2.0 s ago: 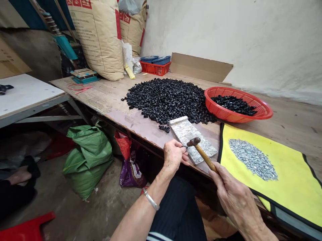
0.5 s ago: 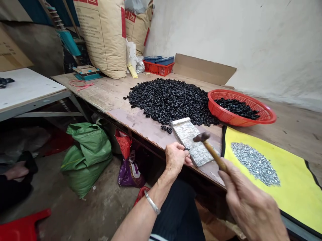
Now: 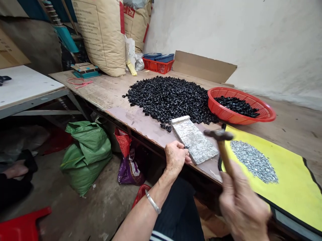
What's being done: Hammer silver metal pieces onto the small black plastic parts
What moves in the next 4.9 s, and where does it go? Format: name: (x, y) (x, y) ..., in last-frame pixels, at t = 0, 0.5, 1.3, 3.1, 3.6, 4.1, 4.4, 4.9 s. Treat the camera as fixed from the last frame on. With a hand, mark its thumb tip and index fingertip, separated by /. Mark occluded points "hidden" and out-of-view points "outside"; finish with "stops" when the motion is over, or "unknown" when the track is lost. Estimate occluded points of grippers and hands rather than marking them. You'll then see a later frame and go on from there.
wooden-handled hammer: (227, 164) (214, 161) (217, 163) (216, 171) stops
small black plastic part: (186, 147) (186, 147) (186, 160) (165, 205) (268, 105) hidden hidden hidden
left hand: (188, 152)/(186, 149) (188, 152)/(185, 148) (185, 164)/(180, 161) (166, 207)/(164, 197) unknown
right hand: (224, 174)/(227, 157) (216, 173)/(216, 158) (218, 166)/(215, 163) unknown

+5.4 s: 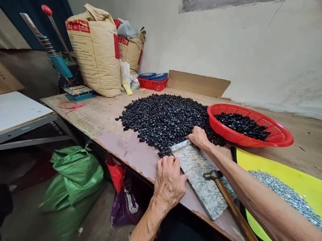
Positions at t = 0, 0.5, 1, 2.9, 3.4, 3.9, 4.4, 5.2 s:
speckled stone slab: (202, 176) (202, 177) (208, 178) (224, 183) stops
small black plastic part: hidden hidden hidden hidden hidden hidden (205, 200) outside
left hand: (184, 175)/(182, 163) (185, 174)/(181, 166) (192, 182)/(186, 161) (173, 145)/(175, 140) (177, 173)/(178, 169) (182, 172)/(181, 173) (207, 200)/(201, 199) outside
right hand: (186, 133)/(190, 134) (183, 138)/(184, 131) (190, 143)/(187, 138) unknown

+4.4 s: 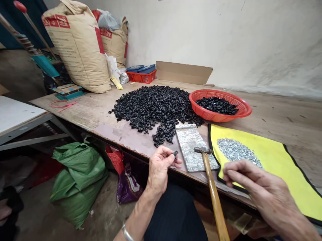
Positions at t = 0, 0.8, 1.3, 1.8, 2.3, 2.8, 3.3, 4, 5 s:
wooden-handled hammer: (213, 187) (213, 187) (213, 187) (213, 187) (213, 187) (213, 187) (223, 206) (216, 181) (207, 178)
small black plastic part: (175, 154) (190, 178) (192, 183) (195, 184) (196, 184) (202, 185) (187, 163) (186, 161) (184, 162)
tiny silver metal piece: (224, 170) (191, 177) (193, 183) (196, 183) (197, 184) (203, 184) (188, 162) (187, 161) hidden
left hand: (176, 153)/(173, 154) (192, 179)/(190, 180) (193, 185)/(192, 186) (197, 187)/(196, 186) (198, 185)/(196, 186) (200, 183)/(197, 184) (187, 163)/(184, 163) (188, 161)/(183, 161) (185, 162)/(183, 161)
right hand: (227, 171)/(229, 176) (192, 178)/(193, 178) (193, 183)/(195, 185) (197, 183)/(200, 186) (197, 182)/(201, 188) (209, 182)/(208, 182) (207, 183)/(211, 184) (216, 186)/(213, 181) (213, 184)/(211, 174)

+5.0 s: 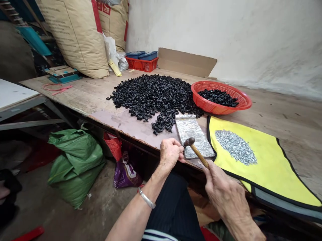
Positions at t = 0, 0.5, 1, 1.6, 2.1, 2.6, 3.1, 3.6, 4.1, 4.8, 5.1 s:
wooden-handled hammer: (204, 162) (207, 161) (220, 157) (205, 157) (210, 156) (214, 160) (207, 164) (209, 175) (210, 171) stops
small black plastic part: (183, 148) (183, 151) (183, 149) (182, 147) (183, 147) (183, 148) (178, 153) (178, 156) (198, 132) (226, 99) hidden
left hand: (183, 148)/(182, 147) (183, 148)/(181, 147) (183, 147)/(182, 147) (182, 146)/(181, 146) (182, 146)/(181, 146) (184, 145)/(181, 146) (176, 151)/(175, 149) (177, 154)/(176, 154) (195, 183)/(192, 180) (191, 172)/(189, 175) (173, 152)/(170, 153)
right hand: (210, 168)/(208, 159) (213, 168)/(212, 158) (218, 167)/(219, 155) (212, 164)/(211, 157) (211, 163)/(209, 158) (212, 161)/(211, 163) (207, 162)/(206, 165) (209, 166)/(207, 164) (198, 183)/(188, 179) (227, 104)/(226, 106) (204, 126)/(202, 129)

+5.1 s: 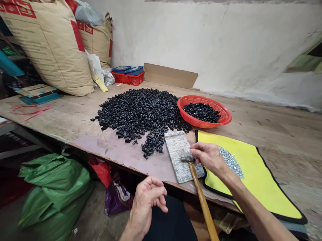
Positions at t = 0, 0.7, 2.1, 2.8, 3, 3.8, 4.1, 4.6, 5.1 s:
wooden-handled hammer: (200, 194) (200, 194) (200, 194) (200, 194) (200, 194) (200, 194) (200, 194) (200, 194) (208, 205)
small black plastic part: hidden (162, 155) (182, 182) (180, 184) (181, 185) (181, 191) (184, 192) (178, 177) (175, 167)
tiny silver metal piece: hidden hidden (206, 183) (183, 182) (182, 184) (182, 190) (184, 189) (179, 177) (176, 167)
left hand: (165, 187)/(162, 187) (153, 174)/(153, 176) (183, 182)/(179, 180) (184, 185)/(179, 184) (184, 186)/(179, 185) (183, 192)/(182, 192) (186, 192)/(185, 191) (180, 178)/(176, 178) (175, 170)/(174, 167)
right hand: (192, 150)/(191, 152) (166, 157)/(166, 161) (209, 180)/(209, 183) (185, 183)/(185, 185) (185, 184)/(184, 187) (182, 190)/(184, 191) (186, 189)/(189, 191) (196, 188)/(201, 185) (197, 187)/(196, 190)

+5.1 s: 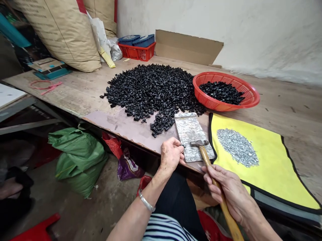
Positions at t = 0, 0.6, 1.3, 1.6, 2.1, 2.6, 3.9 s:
wooden-handled hammer: (215, 183) (200, 162) (209, 160) (227, 162) (199, 164) (206, 163) (206, 174)
small black plastic part: (183, 146) (181, 146) (182, 148) (181, 147) (181, 147) (180, 148) (183, 164)
tiny silver metal piece: (185, 146) hidden hidden hidden hidden hidden (184, 164)
left hand: (183, 149)/(181, 146) (184, 147)/(181, 147) (183, 148)/(180, 148) (182, 149)/(180, 148) (181, 149)/(180, 148) (182, 149)/(180, 148) (182, 167)/(180, 170)
right hand: (205, 166)/(203, 169) (206, 169)/(204, 161) (209, 169)/(209, 155) (218, 172)/(224, 153) (210, 171)/(209, 157) (204, 171)/(206, 157) (190, 166)/(185, 163)

